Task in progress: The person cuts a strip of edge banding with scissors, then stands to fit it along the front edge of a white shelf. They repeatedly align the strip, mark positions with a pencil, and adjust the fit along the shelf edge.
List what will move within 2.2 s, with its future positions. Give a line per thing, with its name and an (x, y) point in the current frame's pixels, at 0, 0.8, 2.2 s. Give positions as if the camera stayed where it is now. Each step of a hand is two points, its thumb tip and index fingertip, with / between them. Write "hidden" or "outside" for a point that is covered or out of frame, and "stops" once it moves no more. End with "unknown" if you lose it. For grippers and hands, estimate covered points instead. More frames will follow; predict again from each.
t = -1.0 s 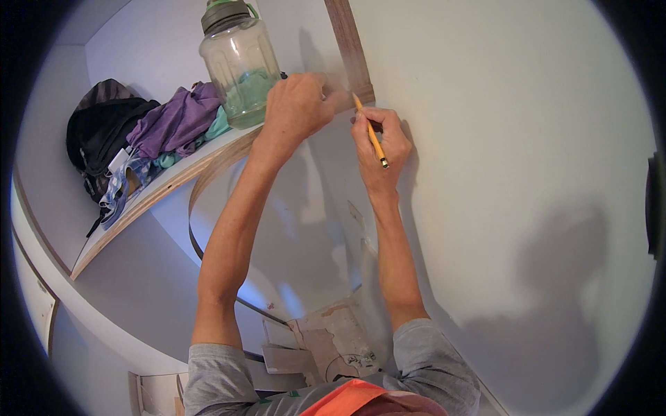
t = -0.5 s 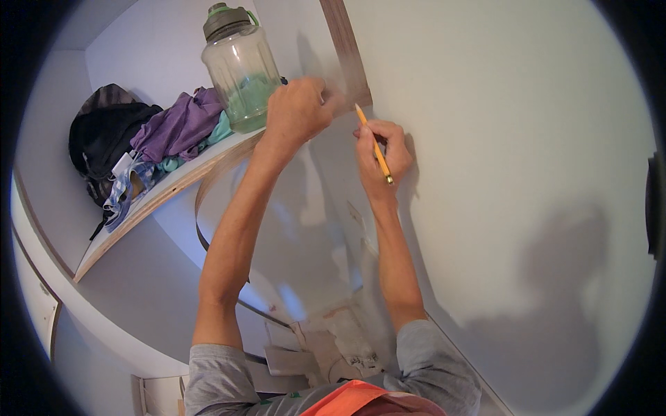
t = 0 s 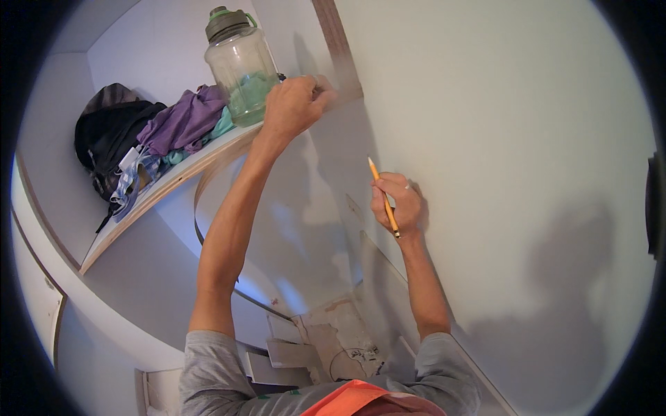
yellow pencil: (385, 199) (288, 275) (200, 401)
brown wood-grain edge banding strip: (202, 187) (215, 302) outside
left hand: (328, 93)/(322, 92) (160, 248)/(170, 250) outside
right hand: (378, 185)/(381, 181) (278, 270)/(273, 261) (207, 412)/(207, 413)

